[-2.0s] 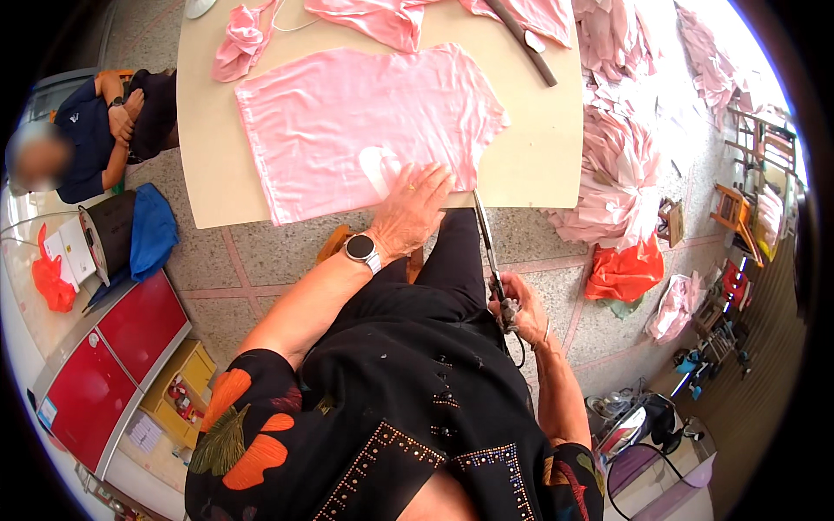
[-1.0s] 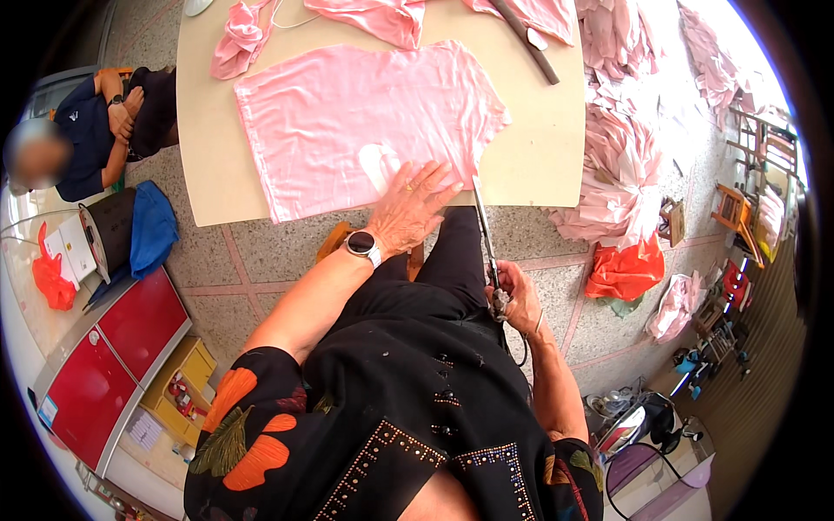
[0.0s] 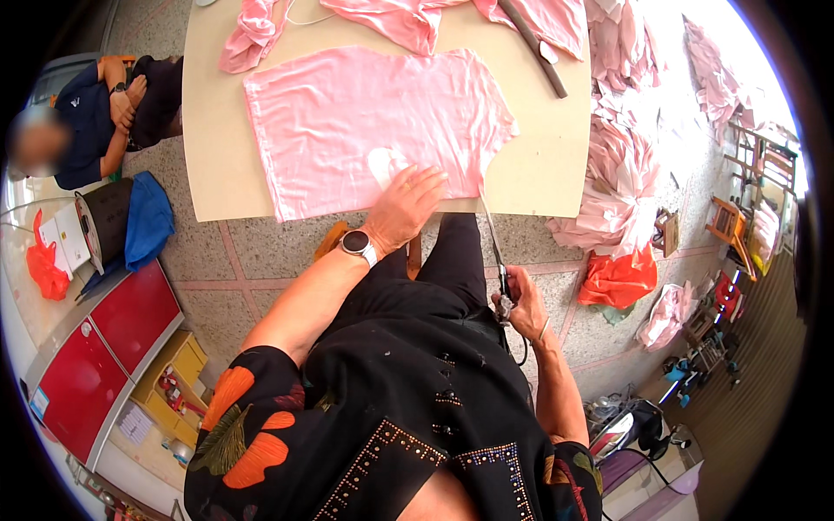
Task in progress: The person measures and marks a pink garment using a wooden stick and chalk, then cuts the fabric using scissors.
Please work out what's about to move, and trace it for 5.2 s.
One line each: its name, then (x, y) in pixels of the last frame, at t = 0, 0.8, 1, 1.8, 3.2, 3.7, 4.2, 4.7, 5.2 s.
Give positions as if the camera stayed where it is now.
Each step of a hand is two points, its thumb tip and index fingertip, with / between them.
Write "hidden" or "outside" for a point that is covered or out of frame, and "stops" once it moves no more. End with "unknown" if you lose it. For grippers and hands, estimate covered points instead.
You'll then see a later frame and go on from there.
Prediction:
folded pink shirt with white logo: (377, 129) (376, 129) (377, 128) (376, 123) (344, 131) (328, 108) (321, 159) (305, 50) outside
large tailor's scissors: (502, 266) (553, 182) stops
left hand: (431, 207)/(443, 189) (336, 221)/(340, 199) (313, 220)/(318, 200) (281, 198)/(283, 191) (335, 237)/(337, 235) (357, 207)/(349, 213) (354, 189)/(344, 187) (308, 171)/(318, 168) (158, 38)/(164, 28)
right hand: (494, 297)/(503, 274) (534, 216)/(557, 191) (536, 210)/(551, 188) (481, 189)/(480, 182) (374, 147)/(363, 142) (297, 194)/(292, 198) (252, 182)/(241, 184) outside outside

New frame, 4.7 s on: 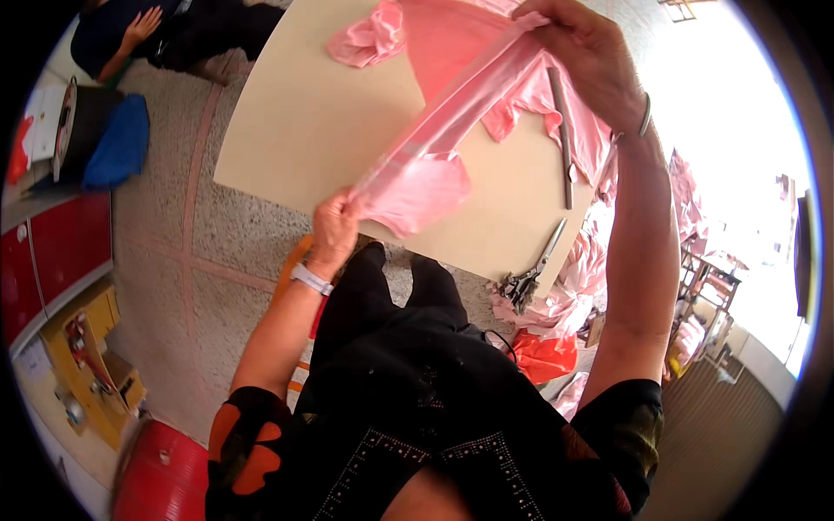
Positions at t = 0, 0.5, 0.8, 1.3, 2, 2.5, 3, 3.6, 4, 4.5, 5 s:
folded pink shirt with white logo: (450, 98) (546, 64) (482, 98) (412, 158) (414, 159) (413, 159) (410, 160) (412, 152) (402, 142) stops
left hand: (368, 189)/(371, 189) outside (310, 103)/(325, 83) (306, 193)/(313, 181) (290, 129)/(283, 127) (301, 124)/(290, 123) (291, 130)/(288, 125) (295, 131)/(291, 126) stops
right hand: (534, 35)/(522, 25) (659, 87)/(652, 74) (590, 185)/(588, 168) (487, 249)/(477, 243) (476, 252)/(476, 247) (478, 253)/(478, 246) (472, 250)/(471, 243) (329, 187)/(315, 176) (326, 170)/(315, 165) (324, 178)/(311, 174) (330, 187)/(316, 176)

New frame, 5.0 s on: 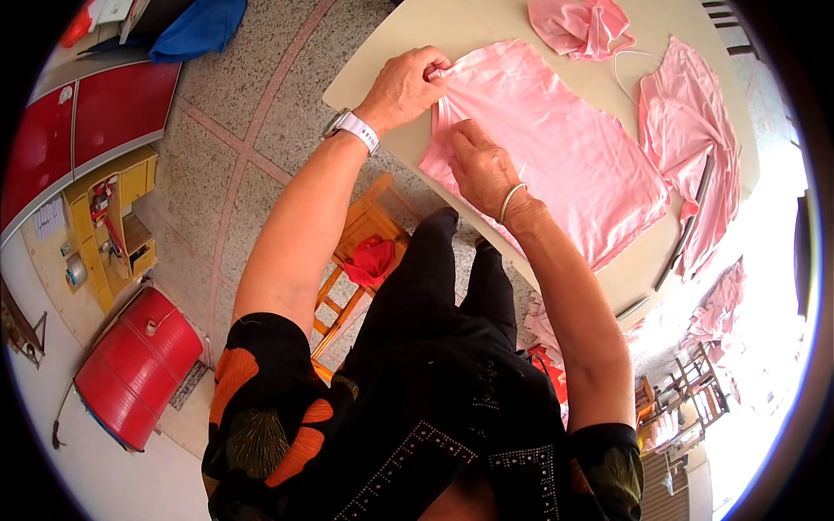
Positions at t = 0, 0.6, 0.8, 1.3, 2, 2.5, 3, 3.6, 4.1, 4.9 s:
folded pink shirt with white logo: (550, 150) (549, 148) (549, 149) (517, 172) (515, 167) (511, 168) (509, 168) (521, 169) (556, 153) (549, 175)
left hand: (443, 81)/(442, 70) (434, 81)/(440, 67) (418, 85)/(414, 70) (428, 167)/(422, 162) (430, 168)/(424, 164) (438, 178)/(440, 163) (453, 185)/(443, 146) (444, 173)/(437, 142) (456, 180)/(457, 142) (476, 143)/(482, 95)
right hand: (458, 160)/(447, 141) (462, 176)/(437, 162) (464, 155)/(445, 142) (454, 77)/(450, 68) (446, 87)/(442, 82) (440, 87)/(435, 83) (430, 90)/(427, 84) (436, 94)/(421, 83) (445, 125)/(438, 100) (628, 216)/(633, 217)

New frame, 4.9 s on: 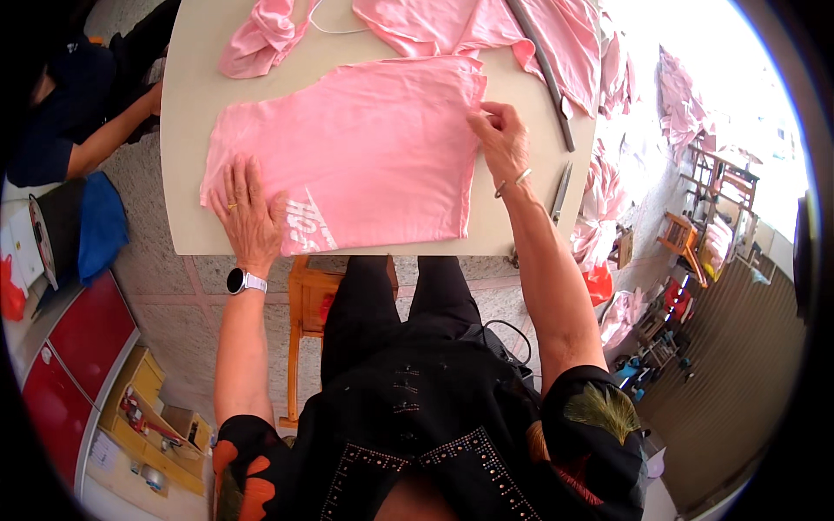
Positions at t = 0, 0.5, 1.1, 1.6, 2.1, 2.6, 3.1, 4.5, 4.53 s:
right hand: (471, 116)/(483, 110) (468, 113)/(478, 108) (471, 103)/(471, 102) (468, 95)/(466, 96) (494, 88)/(492, 92) (492, 99)/(488, 98) (478, 159)/(477, 144) (469, 192)/(468, 195) (468, 193)/(467, 195)

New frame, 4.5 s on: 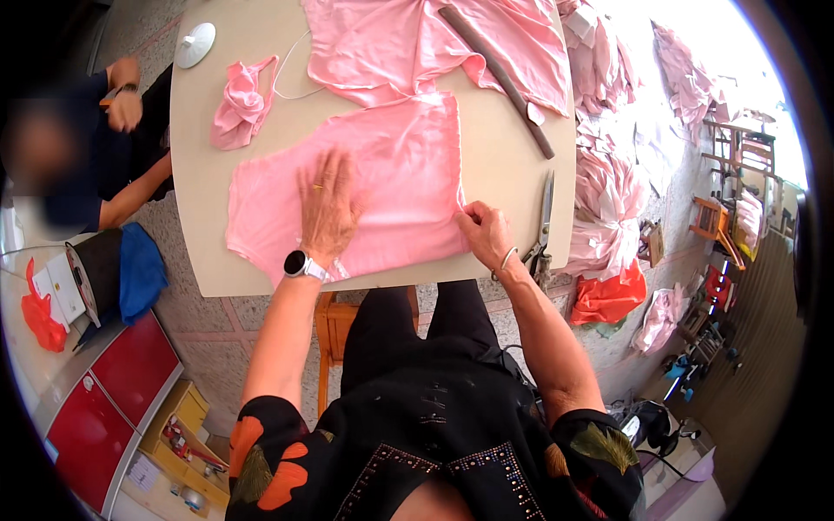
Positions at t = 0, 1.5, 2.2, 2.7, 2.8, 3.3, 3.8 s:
left hand: (368, 198)/(352, 156) (441, 163)/(450, 142) (443, 180)/(450, 141) (350, 217)/(329, 180) (323, 214)/(294, 181) (362, 193)/(350, 156) (395, 179)/(385, 137)
right hand: (460, 216)/(462, 219) (453, 223)/(456, 227) (461, 256)/(466, 250) (422, 214)/(428, 174) (423, 215)/(429, 175) (414, 168)/(420, 130) (415, 166)/(420, 128)

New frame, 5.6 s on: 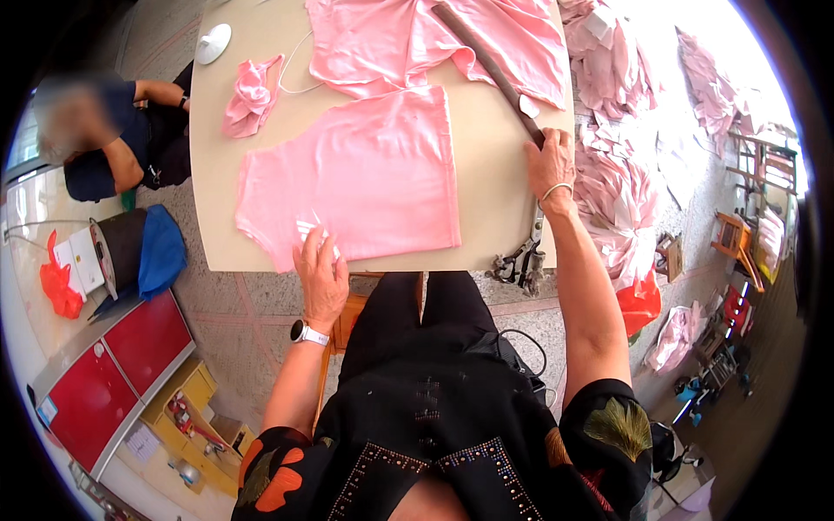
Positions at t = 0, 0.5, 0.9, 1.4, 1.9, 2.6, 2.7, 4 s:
dark wooden ruler stick: (495, 70) (477, 83) (484, 199) (443, 229) (444, 230) (441, 238) (440, 237) (434, 232)
pink tailor's chalk: (529, 106) (529, 106) (529, 106) (529, 106) (529, 106) (529, 106) (529, 106) (424, 145)
left hand: (341, 258)/(332, 234) (350, 279)/(348, 263) (344, 268)/(347, 255) (334, 265)/(338, 255) (335, 260)/(341, 249) (446, 227)/(441, 176) (443, 230)/(438, 177) (448, 236)/(441, 173)
right hand: (531, 142)/(544, 129) (498, 150)/(500, 156) (485, 286)/(483, 286) (453, 308)/(454, 310) (454, 307)/(456, 308) (454, 310)/(457, 313) (476, 272)/(480, 281) (440, 143)/(440, 138)

